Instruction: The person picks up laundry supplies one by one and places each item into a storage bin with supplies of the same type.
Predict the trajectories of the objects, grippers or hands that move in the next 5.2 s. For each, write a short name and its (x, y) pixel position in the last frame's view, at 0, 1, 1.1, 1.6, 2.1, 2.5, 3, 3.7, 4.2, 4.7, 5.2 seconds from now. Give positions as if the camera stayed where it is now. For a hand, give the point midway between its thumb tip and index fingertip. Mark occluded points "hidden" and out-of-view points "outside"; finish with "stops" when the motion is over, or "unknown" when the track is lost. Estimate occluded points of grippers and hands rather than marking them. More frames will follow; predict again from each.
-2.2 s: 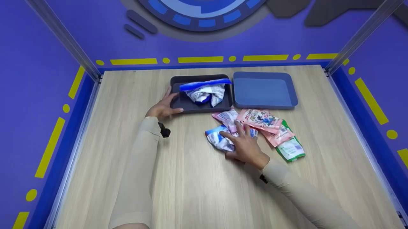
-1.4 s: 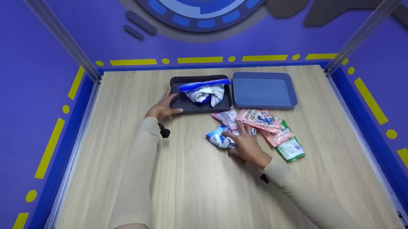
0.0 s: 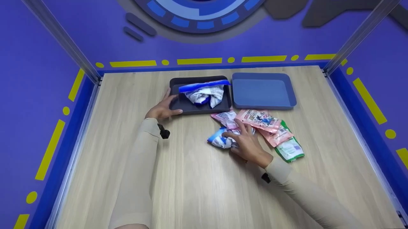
white and blue detergent bag with red edge: (229, 137) (230, 136) (231, 136) (231, 135) (231, 134) (233, 133) (234, 131) (235, 130) (236, 128) (238, 124) (240, 119)
right hand: (230, 144) (232, 141) (232, 141) (232, 141) (233, 139) (234, 138) (235, 136) (236, 135) (238, 134) (239, 130) (241, 123)

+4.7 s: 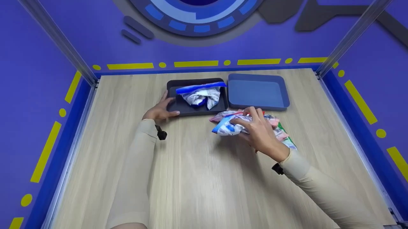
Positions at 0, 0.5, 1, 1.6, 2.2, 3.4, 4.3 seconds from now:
white and blue detergent bag with red edge: (235, 125) (236, 119) (237, 115) (238, 112) (235, 109) (226, 100) (218, 97)
right hand: (235, 130) (238, 123) (239, 120) (238, 118) (236, 114) (227, 106) (221, 101)

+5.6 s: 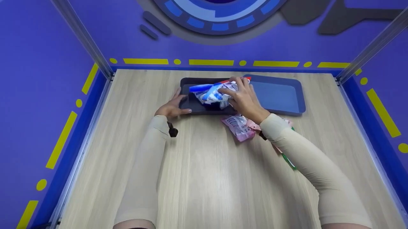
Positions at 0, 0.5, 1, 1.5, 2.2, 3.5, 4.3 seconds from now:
white and blue detergent bag with red edge: (222, 92) (218, 90) (214, 87) (211, 84) (209, 83) (211, 86) (211, 88)
right hand: (225, 96) (220, 94) (215, 90) (211, 89) (208, 87) (208, 91) (211, 93)

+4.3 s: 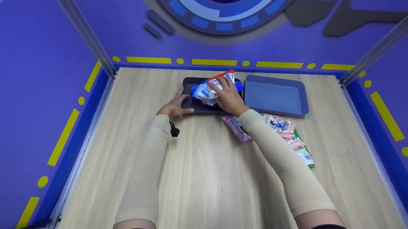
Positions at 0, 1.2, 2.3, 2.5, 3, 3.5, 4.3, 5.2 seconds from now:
left hand: (194, 105) (194, 106) (193, 105) (194, 106) (194, 105) (193, 106) (191, 97) (207, 83)
right hand: (214, 93) (205, 98) (206, 99) (206, 99) (206, 97) (210, 96) (223, 102) (230, 114)

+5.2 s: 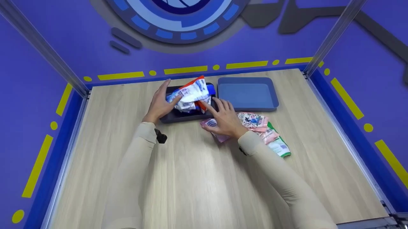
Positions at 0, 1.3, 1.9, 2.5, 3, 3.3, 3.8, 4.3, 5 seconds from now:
left hand: (179, 90) (219, 93) (228, 98) (227, 99) (227, 101) (226, 100) (226, 102) (225, 103) unknown
right hand: (205, 117) (222, 122) (230, 123) (237, 125) (240, 126) (242, 126) (242, 127) (243, 127) (249, 127)

